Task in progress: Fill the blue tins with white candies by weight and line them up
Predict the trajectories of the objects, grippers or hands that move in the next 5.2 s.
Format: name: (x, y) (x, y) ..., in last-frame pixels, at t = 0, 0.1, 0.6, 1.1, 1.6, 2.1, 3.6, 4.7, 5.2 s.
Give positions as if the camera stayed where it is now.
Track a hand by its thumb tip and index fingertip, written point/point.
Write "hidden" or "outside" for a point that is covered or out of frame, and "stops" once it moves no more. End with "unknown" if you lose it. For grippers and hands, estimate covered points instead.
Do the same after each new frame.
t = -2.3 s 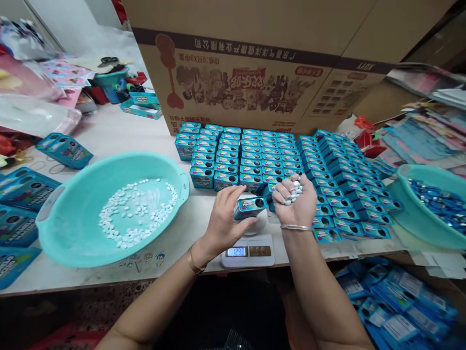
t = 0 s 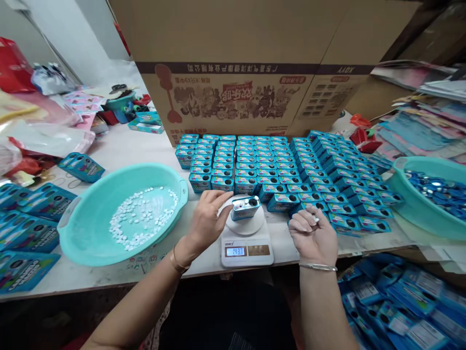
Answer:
blue candy tin: (245, 207) (246, 208) (252, 204) (245, 206) (243, 206) (249, 202) (246, 206) (120, 196) (198, 192)
handful of white candies: (313, 219) (310, 218) (278, 187) (285, 184) (270, 182) (265, 186) (303, 200) (291, 208) (299, 214)
left hand: (232, 205)/(235, 194) (237, 203)/(240, 195) (253, 199)/(256, 198) (240, 194)/(243, 196) (249, 217)/(242, 190) (257, 207)/(254, 197) (249, 214)/(246, 190) (127, 203)/(125, 190) (199, 197)/(199, 182)
right hand: (312, 206)/(316, 213) (309, 203)/(312, 212) (283, 171)/(281, 180) (286, 171)/(285, 177) (275, 167)/(269, 175) (270, 168)/(265, 181) (305, 186)/(304, 196) (285, 201)/(290, 205) (297, 204)/(299, 210)

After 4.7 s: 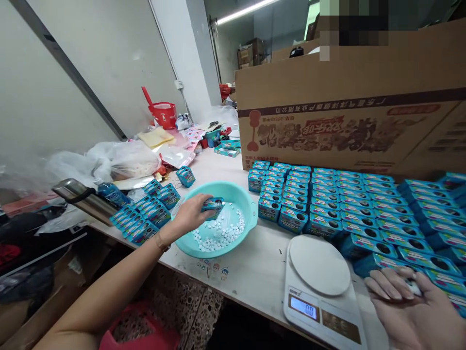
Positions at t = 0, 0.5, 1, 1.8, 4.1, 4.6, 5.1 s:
blue candy tin: (212, 205) (274, 220) (332, 258) (334, 258) (256, 186) stops
blue candy tin: (188, 175) (188, 175) (188, 175) (188, 175) (188, 175) (186, 173) (229, 151)
blue candy tin: (184, 178) (184, 178) (184, 178) (184, 178) (184, 178) (187, 179) (225, 161)
handful of white candies: (413, 287) (437, 306) outside outside hidden hidden (423, 313)
left hand: (214, 211)/(214, 201) (273, 225)/(275, 210) (327, 263)/(333, 248) (363, 274)/(360, 259) (252, 189)/(258, 180) (194, 175)/(182, 167) (231, 169)/(227, 145)
right hand: (400, 271)/(409, 280) (430, 285)/(433, 298) (465, 313)/outside outside unknown

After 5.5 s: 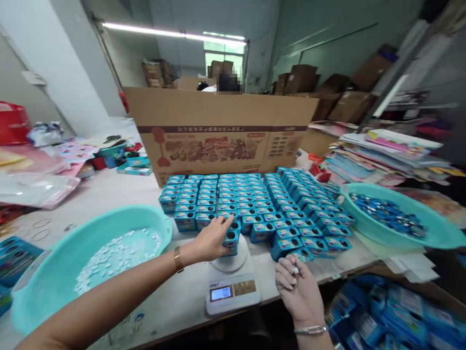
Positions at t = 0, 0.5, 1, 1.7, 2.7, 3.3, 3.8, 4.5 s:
blue candy tin: (232, 231) (229, 235) (229, 235) (233, 233) (237, 231) hidden hidden (216, 241)
blue candy tin: (229, 242) (213, 249) (183, 279) (178, 279) stops
handful of white candies: (295, 271) (295, 274) (278, 260) (255, 221) hidden hidden hidden hidden
left hand: (229, 252)/(235, 218) (216, 258)/(222, 234) (186, 283)/(190, 263) (238, 235)/(226, 211) (240, 235)/(239, 219) (131, 304)/(105, 290) (121, 295)/(61, 297) (96, 310)/(43, 306)
right hand: (293, 259)/(296, 266) (289, 262)/(295, 269) (273, 250)/(279, 254) (257, 210)/(258, 212) (239, 208)/(238, 214) (125, 265)/(128, 252) (78, 320)/(85, 313) (118, 228)/(107, 232)

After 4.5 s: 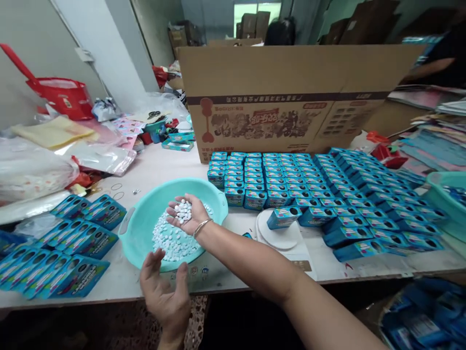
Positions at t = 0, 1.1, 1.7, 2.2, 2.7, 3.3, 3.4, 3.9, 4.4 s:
blue candy tin: (283, 218) (221, 170) (210, 172) (216, 182) stops
blue candy tin: (247, 236) (247, 236) (247, 236) (247, 236) (258, 225) (290, 215) stops
handful of white candies: (183, 211) (342, 234) (346, 238) (347, 242) (338, 228) (324, 202) (326, 204) (319, 203) (326, 203)
left hand: (185, 260)/(151, 251) (215, 173)/(218, 162) (204, 174)/(208, 167) (233, 194)/(231, 176) (266, 229)/(262, 216) (299, 232)/(292, 200) (298, 229)/(291, 198) (300, 231)/(292, 199) (292, 230)/(290, 211)
right hand: (183, 196)/(177, 199) (332, 223)/(342, 225) (334, 226)/(344, 229) (339, 227)/(344, 233) (331, 215)/(339, 221) (324, 188)/(327, 194) (326, 189)/(329, 194) (319, 188)/(322, 194) (323, 189)/(327, 194)

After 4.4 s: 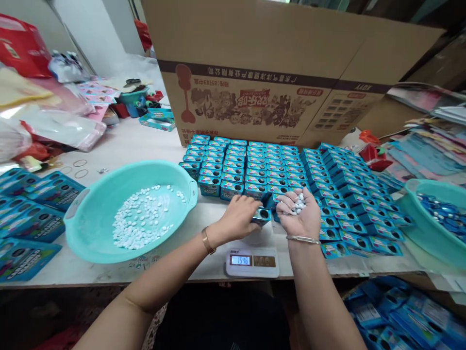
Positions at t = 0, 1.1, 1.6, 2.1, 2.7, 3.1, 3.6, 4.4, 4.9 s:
blue candy tin: (261, 215) (209, 196) stops
blue candy tin: (18, 255) hidden outside outside (261, 211) (258, 209) (258, 209) (258, 209) (134, 178)
blue candy tin: (23, 264) (23, 264) (9, 264) outside (262, 222) (206, 239) (194, 240) stops
handful of white candies: (299, 203) hidden hidden (303, 230) (331, 254) (315, 243) (318, 229) (318, 225) (307, 223)
left hand: (261, 227)/(263, 207) (52, 215)/outside (23, 263)/outside outside (257, 229)/(265, 211) (202, 243)/(207, 234) (239, 238)/(232, 203) (257, 214)/(256, 200) (135, 194)/(135, 178)

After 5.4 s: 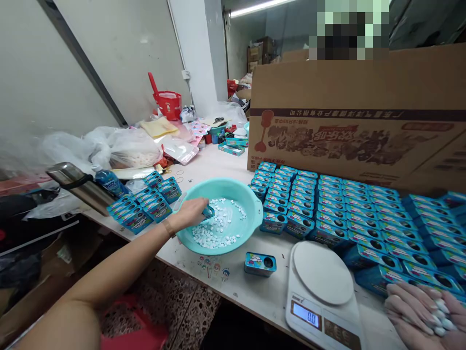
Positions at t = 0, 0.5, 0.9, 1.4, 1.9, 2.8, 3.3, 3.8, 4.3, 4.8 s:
blue candy tin: (206, 212) (207, 200) (295, 231) (333, 263) (333, 263) (336, 261) (215, 208) (213, 198) (337, 263) (346, 268)
handful of white candies: (441, 319) outside outside outside outside outside outside (463, 331) outside outside
left hand: (202, 212)/(207, 205) (205, 206)/(208, 197) (299, 240)/(296, 219) (325, 262)/(316, 211) (247, 247)/(232, 216) (328, 266)/(333, 253) (209, 211)/(213, 205) (210, 205)/(213, 196) (332, 267)/(335, 252) (298, 251)/(283, 198)
right hand: (421, 287)/(447, 302) (445, 302)/outside outside outside outside outside unknown

